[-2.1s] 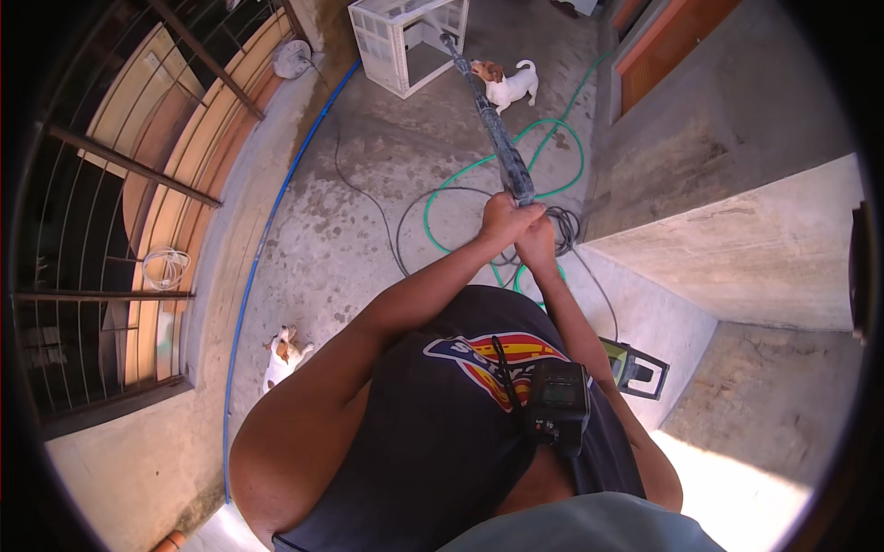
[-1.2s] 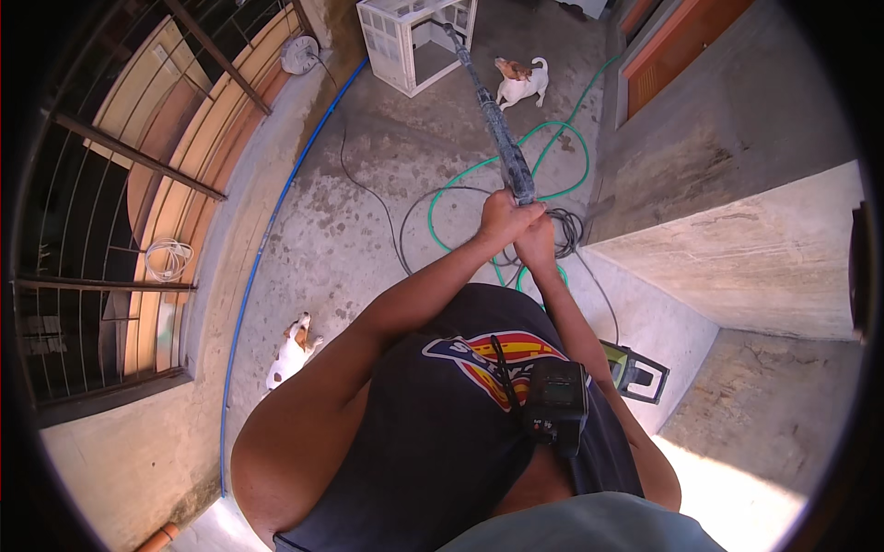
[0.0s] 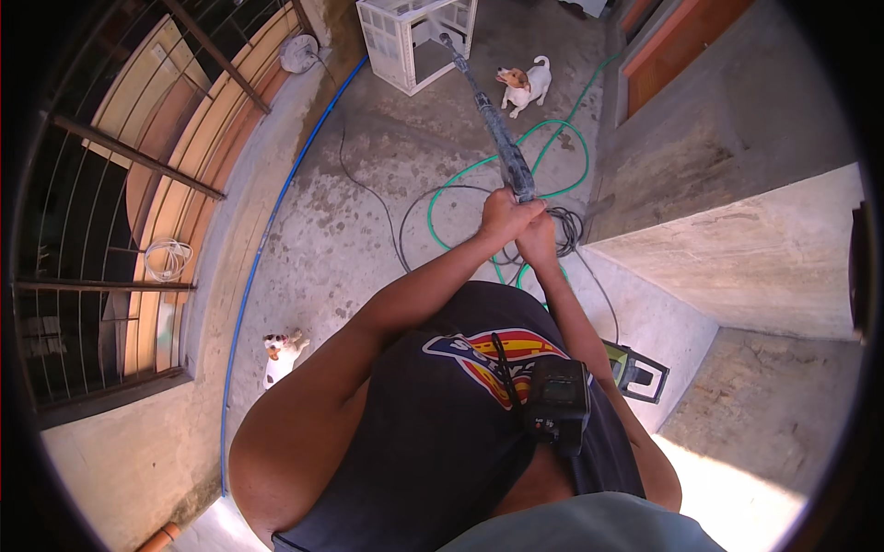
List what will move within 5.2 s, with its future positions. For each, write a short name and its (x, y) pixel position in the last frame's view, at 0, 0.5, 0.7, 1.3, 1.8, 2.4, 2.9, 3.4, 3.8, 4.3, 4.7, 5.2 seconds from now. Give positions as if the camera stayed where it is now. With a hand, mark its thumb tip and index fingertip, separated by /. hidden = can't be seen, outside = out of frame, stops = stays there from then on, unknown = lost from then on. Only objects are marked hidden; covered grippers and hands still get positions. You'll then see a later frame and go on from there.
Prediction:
pressure washer spray gun: (500, 137) (486, 147) (480, 153) (475, 159) (484, 158) (510, 154) (506, 149) (503, 150) (502, 149) (491, 156) (486, 157) (487, 164)
left hand: (540, 203)/(525, 205) (531, 197)/(518, 207) (528, 199)/(516, 211) (522, 199)/(511, 210) (525, 205)/(517, 212) (545, 213)/(534, 218) (541, 210)/(529, 217) (537, 211)/(525, 220) (534, 210)/(523, 220) stops
right hand: (512, 211)/(518, 201) (505, 212)/(509, 213) (501, 215)/(506, 217) (497, 215)/(504, 217) (500, 218)/(508, 223) (516, 221)/(522, 226) (515, 219)/(521, 223) (512, 220)/(516, 225) (511, 219)/(514, 221) stops

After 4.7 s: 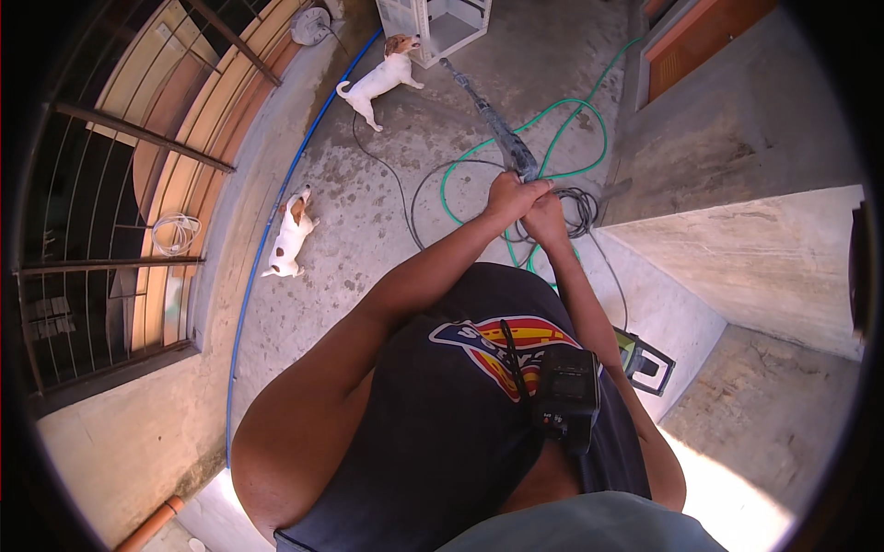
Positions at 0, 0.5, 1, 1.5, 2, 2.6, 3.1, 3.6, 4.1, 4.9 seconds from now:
pressure washer spray gun: (501, 132) (502, 140) (501, 143) (498, 138) (503, 125) (518, 131) (532, 128) (544, 131) (564, 129) (577, 134)
left hand: (544, 184)/(534, 193) (544, 185)/(534, 192) (543, 185)/(533, 192) (544, 182)/(532, 191) (545, 180)/(530, 190) (554, 190)/(541, 198) (564, 193)/(548, 200) (566, 200)/(552, 203) (578, 209)/(564, 209) (583, 220)/(573, 217)
right hand: (519, 197)/(521, 199) (520, 199)/(523, 200) (517, 201)/(524, 202) (516, 201)/(521, 201) (516, 194)/(520, 195) (527, 198)/(530, 201) (535, 199)/(537, 204) (541, 203)/(542, 206) (549, 206)/(555, 201) (554, 215)/(556, 208)

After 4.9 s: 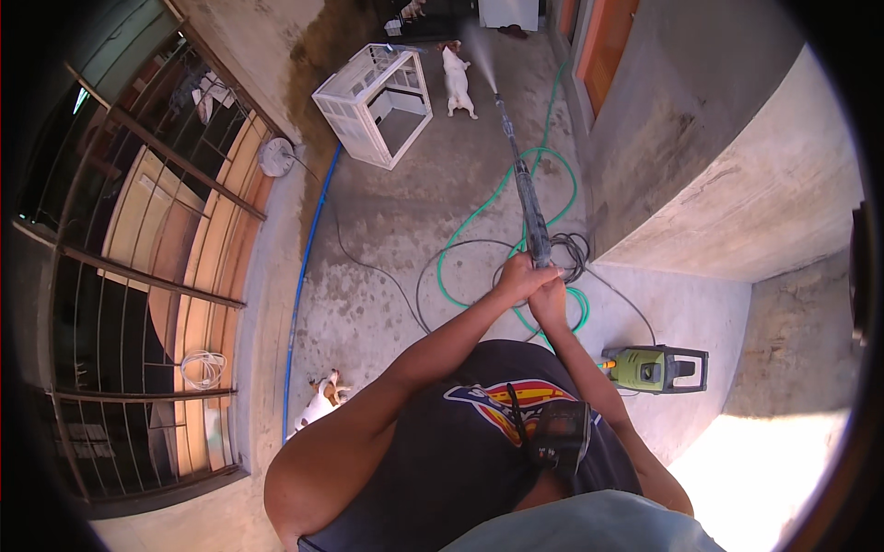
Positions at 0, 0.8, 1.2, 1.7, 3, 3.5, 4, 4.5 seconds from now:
pressure washer spray gun: (526, 193) (521, 205) (527, 198) (523, 199) (522, 201) (527, 220) (504, 235) (491, 239)
left hand: (558, 270)/(549, 270) (559, 270)/(549, 275) (565, 267)/(550, 270) (564, 273)/(550, 274) (573, 268)/(560, 272) (573, 277)/(562, 282) (557, 283)/(543, 291) (548, 280)/(532, 292)
right hand: (531, 275)/(532, 267) (532, 278)/(534, 274) (534, 275)/(538, 273) (534, 279)/(539, 278) (545, 278)/(548, 279) (548, 290)/(549, 289) (533, 301)/(538, 297) (524, 302)/(529, 297)

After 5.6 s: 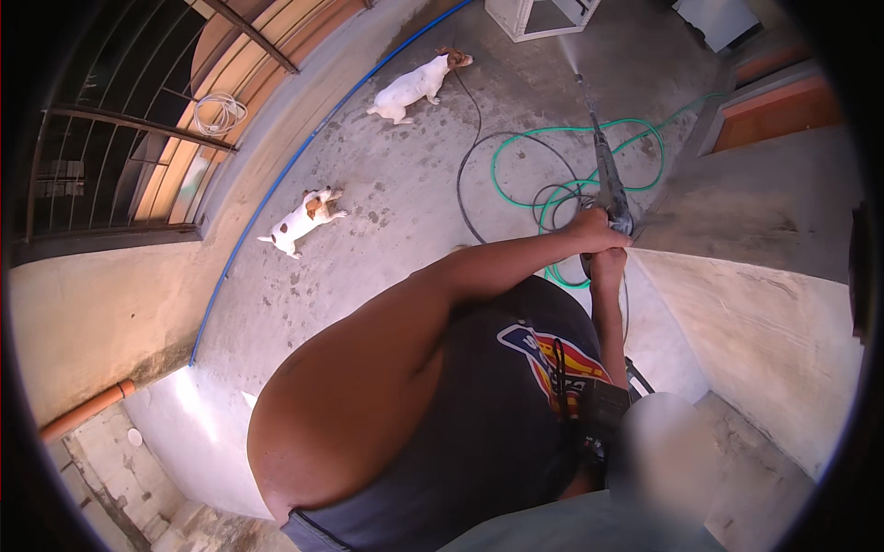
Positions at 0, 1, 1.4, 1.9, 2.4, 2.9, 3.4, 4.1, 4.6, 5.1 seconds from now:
pressure washer spray gun: (605, 160) (628, 180) (624, 183) (620, 188) (656, 193) (668, 208) (661, 218) (604, 184) (613, 175) (607, 167)
left hand: (626, 244)/(606, 232) (637, 259)/(620, 251) (635, 261)/(620, 252) (633, 255)/(614, 249) (551, 222)/(538, 222) (406, 283)/(393, 287) (450, 228)/(443, 230) (421, 264)/(416, 269) (425, 260)/(421, 265) (428, 253)/(424, 257)
right hand: (596, 234)/(593, 238) (607, 252)/(605, 255) (600, 254)/(601, 256) (604, 253)/(602, 253) (630, 259)/(631, 251) (633, 271)/(630, 273) (631, 278)/(631, 282) (593, 271)/(598, 276) (607, 263)/(607, 265) (599, 257)/(601, 260)

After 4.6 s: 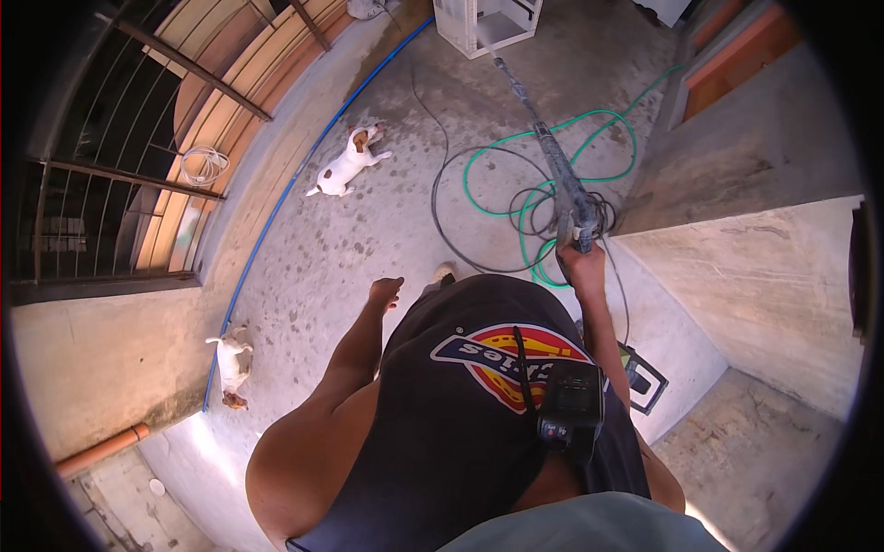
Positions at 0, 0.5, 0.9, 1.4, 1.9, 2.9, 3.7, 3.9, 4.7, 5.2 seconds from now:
pressure washer spray gun: (555, 157) (546, 151) (538, 137) (545, 139) (553, 130) (586, 131) (588, 136) (588, 135) (590, 129) (583, 133)
left hand: (402, 279)/(400, 284) (404, 271)/(402, 276) (398, 275)/(394, 282) (395, 263)/(395, 273) (431, 261)/(426, 270) (401, 273)/(397, 282) (404, 262)/(400, 269) stops
right hand: (567, 245)/(570, 248) (557, 241)/(561, 244) (553, 229)/(558, 235) (554, 227)/(556, 229) (561, 228)/(562, 231) (576, 222)/(577, 226) (575, 223)/(578, 220) (575, 222)/(577, 221) (578, 212)/(580, 214) (571, 218)/(573, 221)

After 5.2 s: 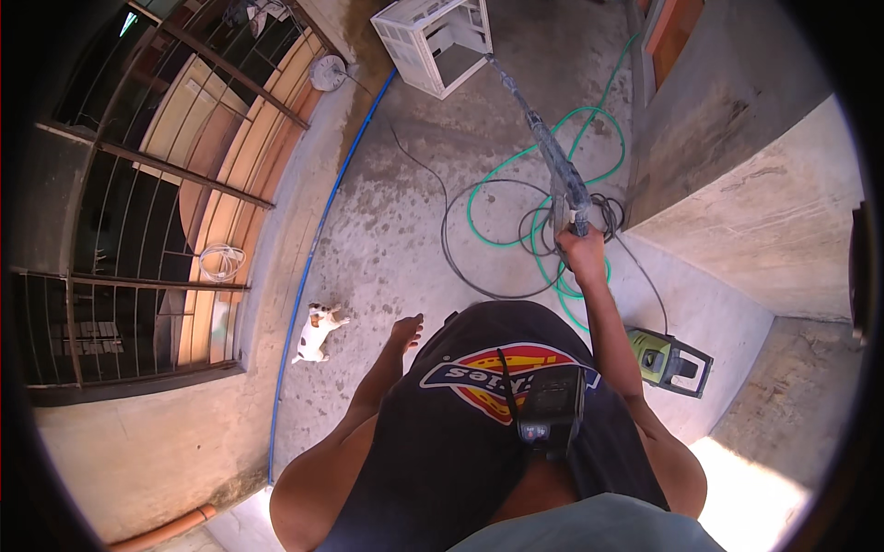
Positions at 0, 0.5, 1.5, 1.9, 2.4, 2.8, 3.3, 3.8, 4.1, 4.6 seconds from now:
pressure washer spray gun: (550, 146) (552, 147) (551, 152) (535, 177) (550, 168) (564, 158) (565, 134) (563, 140) stops
right hand: (563, 233)/(567, 235) (565, 230)/(568, 234) (564, 231)/(566, 235) (555, 248)/(559, 247) (566, 239)/(568, 241) (577, 233)/(580, 234) (581, 228)/(583, 230) (576, 229)/(578, 225) stops

